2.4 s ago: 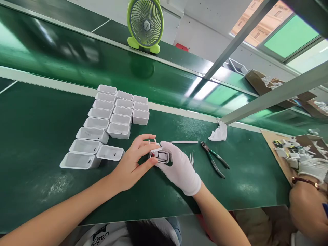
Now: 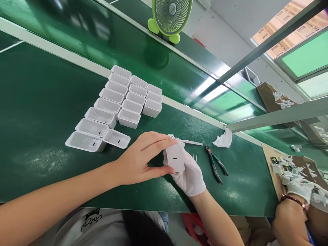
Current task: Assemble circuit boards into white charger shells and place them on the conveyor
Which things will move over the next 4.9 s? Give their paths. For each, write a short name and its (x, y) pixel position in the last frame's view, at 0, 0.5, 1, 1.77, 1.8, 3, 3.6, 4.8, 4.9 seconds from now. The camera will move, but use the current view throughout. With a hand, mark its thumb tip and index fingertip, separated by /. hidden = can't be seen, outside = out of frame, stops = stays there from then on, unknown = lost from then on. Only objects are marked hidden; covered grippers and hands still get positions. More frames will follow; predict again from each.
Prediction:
white charger shell: (175, 158) (192, 151) (170, 146) (183, 157) (183, 157) (182, 160) stops
circuit board with white plug cap: (192, 151) (209, 154) (181, 143) hidden hidden hidden hidden hidden hidden
left hand: (173, 171)/(181, 143) (166, 164)/(173, 143) (156, 156)/(167, 144) (169, 168)/(178, 152) (169, 168)/(178, 151) (165, 167)/(181, 154) (166, 168)/(182, 153) (164, 166)/(183, 150) (164, 166)/(183, 150)
right hand: (180, 149)/(169, 139) (191, 155)/(199, 153) (175, 151)/(175, 148) (188, 153)/(178, 142) (188, 153)/(178, 142) (187, 157)/(172, 144) (187, 158)/(170, 144) (187, 158)/(172, 145) (187, 158)/(172, 144)

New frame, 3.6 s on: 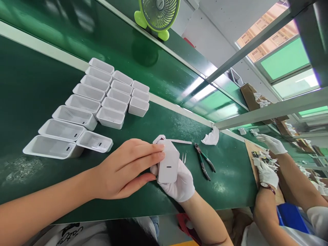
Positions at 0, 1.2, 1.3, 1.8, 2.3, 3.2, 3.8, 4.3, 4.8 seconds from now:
white charger shell: (168, 163) (168, 163) (168, 162) (168, 163) (168, 163) (159, 161) (161, 176) (144, 173) (149, 176)
circuit board with white plug cap: hidden hidden hidden hidden hidden (154, 160) (153, 180) (141, 182) (149, 185)
green-handled cutting pliers: (203, 160) (203, 160) (203, 160) (203, 160) (203, 160) (203, 160) (203, 160) (205, 156) (206, 152)
left hand: (150, 172)/(166, 157) (149, 171)/(166, 153) (149, 171)/(167, 154) (148, 171)/(166, 156) (148, 171)/(166, 156) (153, 171)/(157, 138) (147, 201)/(160, 151) (149, 186)/(162, 166) (155, 174)/(162, 166)
right hand: (173, 161)/(156, 145) (173, 161)/(158, 146) (173, 160)/(159, 146) (173, 160)/(160, 145) (173, 159)/(160, 146) (157, 167)/(163, 158) (156, 182)/(170, 169) (208, 153)/(210, 144) (206, 158)/(205, 164)

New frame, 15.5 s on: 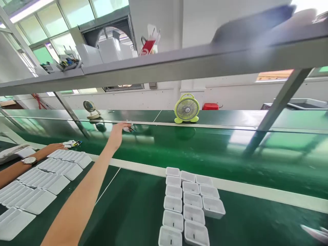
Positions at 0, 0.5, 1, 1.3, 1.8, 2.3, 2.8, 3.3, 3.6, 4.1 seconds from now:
circuit board with white plug cap: (128, 128) hidden outside outside outside hidden hidden hidden hidden hidden

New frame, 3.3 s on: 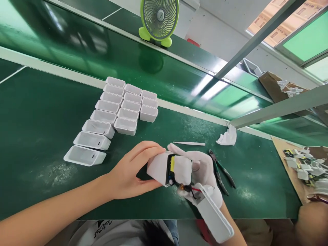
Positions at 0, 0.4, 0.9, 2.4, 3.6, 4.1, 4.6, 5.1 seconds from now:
white charger shell: (159, 168) (160, 169) (160, 169) (181, 197) (191, 203) (186, 201) (189, 203) (187, 200)
circuit board with white plug cap: (181, 171) (180, 170) (179, 171) (182, 205) (190, 201) (185, 197) (188, 200) (185, 194)
left hand: (161, 174)/(166, 152) (161, 174)/(167, 153) (163, 176)/(170, 154) (165, 237)/(183, 181) (173, 200)/(199, 199) (167, 192)/(181, 204) (186, 197)/(195, 190) (176, 221)/(193, 219)
right hand: (183, 196)/(180, 158) (184, 191)/(179, 156) (187, 184)/(182, 158) (184, 199)/(187, 185) (180, 198)/(182, 186) (179, 197)/(185, 185) (180, 197)/(184, 185) (184, 201)/(187, 188)

